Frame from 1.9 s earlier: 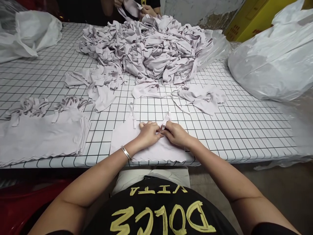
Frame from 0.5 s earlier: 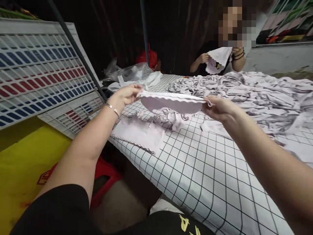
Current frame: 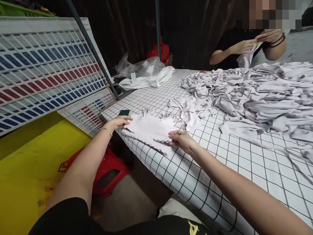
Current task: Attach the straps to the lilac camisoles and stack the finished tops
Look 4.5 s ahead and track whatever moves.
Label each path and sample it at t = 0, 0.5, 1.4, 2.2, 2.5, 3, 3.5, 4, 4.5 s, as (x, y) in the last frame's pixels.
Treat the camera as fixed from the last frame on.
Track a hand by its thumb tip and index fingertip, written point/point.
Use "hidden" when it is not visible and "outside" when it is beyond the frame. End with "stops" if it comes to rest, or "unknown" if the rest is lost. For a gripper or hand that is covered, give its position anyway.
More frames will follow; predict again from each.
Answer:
lilac camisole: (149, 129) (146, 133) (155, 130) stops
lilac camisole: (191, 117) (191, 117) (237, 117) (278, 202) (260, 194) (300, 179) outside (273, 194) (271, 179)
left hand: (130, 124)/(132, 120) (133, 125)/(130, 121) (210, 116)/(208, 115) (253, 170)/(242, 165) (257, 178)/(249, 171) (303, 154)/(283, 148) (303, 136)/(271, 128) (234, 179)/(232, 175) (265, 143)/(265, 141)
right hand: (170, 137)/(171, 134) (163, 150)/(163, 139) (297, 107)/(302, 106) outside (296, 198)/(292, 189) outside outside outside outside

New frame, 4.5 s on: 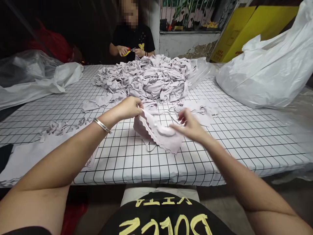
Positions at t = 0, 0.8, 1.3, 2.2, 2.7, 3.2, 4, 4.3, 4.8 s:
lilac camisole: (159, 133) (159, 75) (164, 141) (168, 144) (165, 151) (166, 148) (165, 149) (160, 151) (162, 151)
left hand: (141, 114)/(143, 113) (130, 54)/(129, 53) (136, 152)/(141, 151) (140, 156)/(143, 149) (161, 175)/(162, 157) (165, 180)/(168, 156) (155, 126)/(158, 126) (153, 118)/(157, 121) (154, 145)/(150, 143)
right hand: (172, 126)/(177, 118) (182, 71)/(186, 70) (188, 150)/(187, 146) (199, 154)/(203, 156) (153, 125)/(158, 122) unknown

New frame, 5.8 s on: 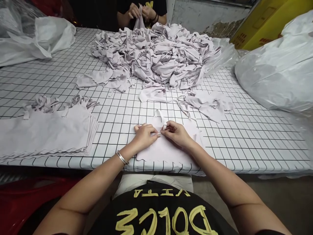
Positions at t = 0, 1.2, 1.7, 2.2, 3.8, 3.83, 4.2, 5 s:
left hand: (161, 135)/(159, 137) (160, 135)/(158, 136) (161, 135)/(158, 136) (143, 143)/(136, 145) unknown
right hand: (162, 133)/(165, 129) (162, 133)/(163, 132) (155, 122)/(156, 118) (193, 144)/(201, 144) (211, 156)/(205, 148) (211, 159)/(207, 151) (209, 162)/(200, 156) (198, 116)/(195, 115)

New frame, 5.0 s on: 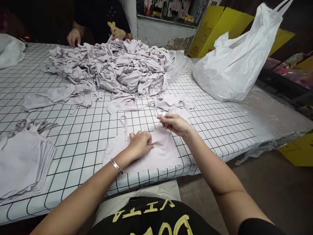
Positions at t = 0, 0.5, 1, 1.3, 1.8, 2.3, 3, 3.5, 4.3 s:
left hand: (154, 145)/(150, 145) (155, 142)/(154, 144) (156, 143)/(153, 145) (155, 142)/(153, 146) (155, 142)/(153, 146) (155, 142)/(151, 147) (155, 141)/(150, 146) (154, 153)/(154, 139) (119, 158)/(109, 153)
right hand: (161, 119)/(160, 118) (157, 135)/(159, 137) (158, 139)/(161, 140) (158, 139)/(161, 140) (157, 139)/(161, 141) (156, 140)/(159, 142) (152, 139)/(156, 141) (153, 112)/(153, 110) (174, 146)/(179, 141)

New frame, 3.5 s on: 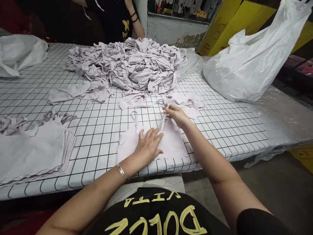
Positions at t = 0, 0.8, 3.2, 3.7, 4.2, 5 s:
lilac camisole: (153, 144) (156, 144) outside outside outside outside
left hand: (162, 148)/(163, 134) (131, 150)/(123, 144) (65, 122)/(47, 87) (80, 118)/(84, 114) outside outside
right hand: (164, 108)/(163, 107) (183, 142)/(187, 139) outside unknown

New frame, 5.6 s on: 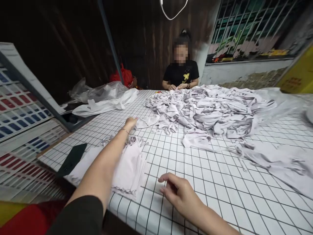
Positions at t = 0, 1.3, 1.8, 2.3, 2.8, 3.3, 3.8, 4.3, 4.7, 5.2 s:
lilac camisole: (146, 121) (259, 212) (235, 196) (253, 148) (247, 224) (245, 221) outside (311, 170) outside (270, 149)
left hand: (140, 117)/(136, 121) (196, 156)/(189, 156) (192, 168)/(190, 169) (203, 126)/(202, 127) (198, 212)/(198, 202) outside (255, 197)/(256, 191) (283, 200)/(270, 175) (276, 168)/(286, 169) (205, 127)/(208, 124)
right hand: (163, 189)/(159, 185) (266, 186)/(268, 180) outside outside outside outside (251, 194)/(244, 177) outside outside outside

